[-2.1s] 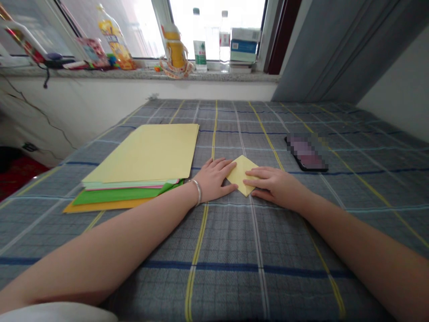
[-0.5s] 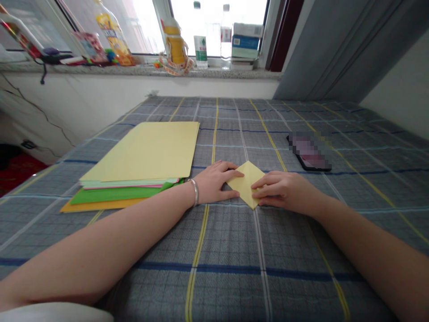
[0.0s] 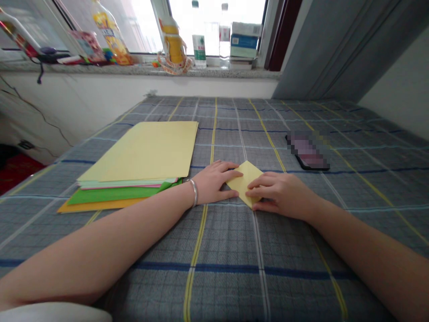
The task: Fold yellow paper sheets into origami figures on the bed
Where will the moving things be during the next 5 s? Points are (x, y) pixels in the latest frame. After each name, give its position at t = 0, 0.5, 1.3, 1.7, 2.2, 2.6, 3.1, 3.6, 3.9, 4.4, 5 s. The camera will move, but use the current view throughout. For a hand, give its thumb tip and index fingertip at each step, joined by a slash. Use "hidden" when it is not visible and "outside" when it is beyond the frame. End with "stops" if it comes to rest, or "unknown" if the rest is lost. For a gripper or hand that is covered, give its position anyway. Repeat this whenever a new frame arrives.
left hand: (239, 196)/(242, 177) (238, 188)/(242, 177) (246, 191)/(247, 178) (244, 192)/(247, 176) (243, 189)/(244, 171) (250, 203)/(255, 201) (253, 215)/(255, 191) (245, 188)/(246, 183) (245, 190)/(244, 189) (239, 185)/(233, 187) (238, 181)/(232, 182)
right hand: (253, 207)/(250, 199) (255, 201)/(250, 199) (257, 187)/(255, 186) (255, 184)/(252, 184) (256, 184)/(253, 181) (259, 178)/(257, 176) (260, 179)/(254, 175) (258, 183)/(254, 171) (259, 189)/(252, 189) (270, 185)/(270, 191) (277, 186)/(281, 181)

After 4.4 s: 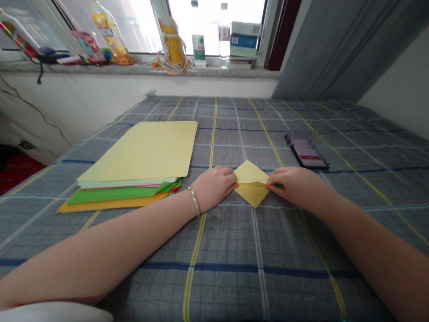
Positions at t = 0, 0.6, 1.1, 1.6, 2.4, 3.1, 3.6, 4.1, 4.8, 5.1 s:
folded yellow origami paper: (251, 183) (254, 182) (252, 189) (251, 188) (250, 188) (251, 189) (253, 191) (254, 192) (258, 192) (258, 193)
left hand: (238, 185)/(232, 186) (237, 181)/(231, 182) (236, 179)/(232, 181) (237, 178)/(227, 183) (227, 181)/(222, 183) (231, 180)/(224, 184) (236, 180)/(237, 175) (248, 184)/(253, 175) (253, 186)/(256, 171) (254, 185)/(255, 171)
right hand: (270, 185)/(270, 190) (277, 185)/(280, 181) (258, 178)/(270, 188) (256, 175)/(264, 182) (257, 176)/(264, 182) (257, 176)/(264, 182) (258, 175)/(264, 181) (258, 175)/(263, 180) (270, 187)/(279, 194) (271, 188)/(280, 194)

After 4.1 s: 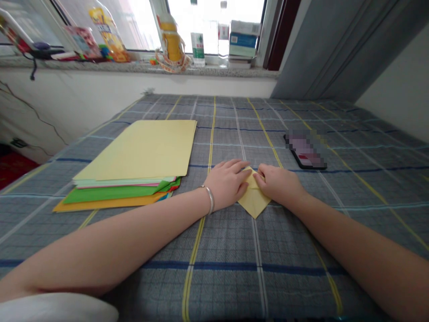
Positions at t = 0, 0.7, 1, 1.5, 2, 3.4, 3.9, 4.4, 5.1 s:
right hand: (257, 174)/(262, 179) (269, 187)/(278, 193) (270, 188)/(278, 194) (274, 191)/(284, 194) (276, 181)/(280, 183) (264, 191)/(275, 186) (276, 192)/(288, 188) (262, 186)/(267, 181) (255, 186)/(253, 177)

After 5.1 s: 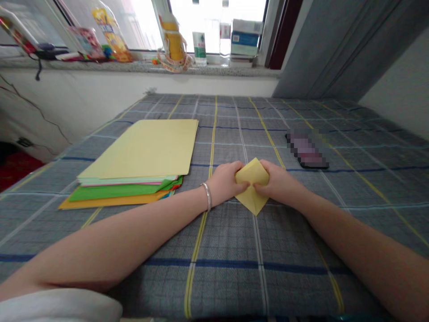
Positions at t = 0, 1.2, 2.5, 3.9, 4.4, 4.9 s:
folded yellow origami paper: (253, 185) (252, 180) (251, 176) (262, 166) (270, 160) (261, 166)
left hand: (247, 184)/(244, 177) (246, 181)/(245, 172) (244, 178)/(242, 162) (235, 173)/(240, 167) (233, 169)/(239, 163) (243, 167)/(236, 175)
right hand: (256, 185)/(254, 176) (258, 183)/(256, 166) (256, 176)/(259, 178) (270, 166)/(271, 167) (278, 161)/(277, 158) (271, 164)/(270, 162)

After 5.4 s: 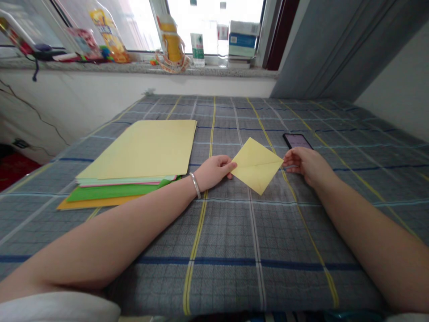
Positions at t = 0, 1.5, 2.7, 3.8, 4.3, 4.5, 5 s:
folded yellow origami paper: (257, 165) (249, 166) (252, 156) (249, 184) stops
left hand: (237, 165)/(230, 174) (245, 177)/(243, 181) (233, 161)/(234, 165) (233, 172)/(240, 156) (236, 172)/(244, 166) (239, 176)/(244, 166) (242, 178)/(242, 169)
right hand: (286, 152)/(286, 157) (262, 164)/(259, 170) (265, 163)/(269, 151) (259, 172)/(259, 170) (256, 169)/(255, 169) (257, 168)/(248, 165) (256, 172)/(250, 172)

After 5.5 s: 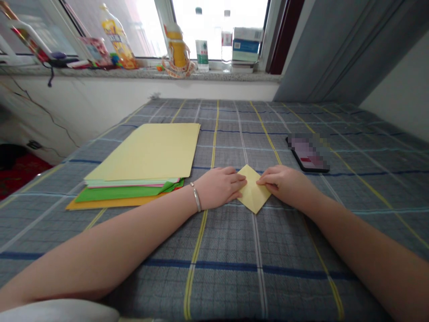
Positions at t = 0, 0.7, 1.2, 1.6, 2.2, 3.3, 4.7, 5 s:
folded yellow origami paper: (253, 189) (253, 186) (250, 177) (250, 173) (250, 175) (257, 179) (250, 181) (246, 177)
left hand: (241, 195)/(246, 183) (240, 195)/(236, 194) (237, 180)/(236, 183) (239, 174)/(232, 180) (238, 174)/(233, 178) (251, 184)/(257, 171) (247, 182)/(255, 173) (232, 182)/(245, 179)
right hand: (266, 182)/(257, 186) (276, 192)/(270, 191) (258, 181)/(264, 188) (256, 173)/(262, 179) (260, 180)/(266, 182) (269, 184)/(274, 188) (251, 183)/(252, 183) (253, 186)/(251, 187)

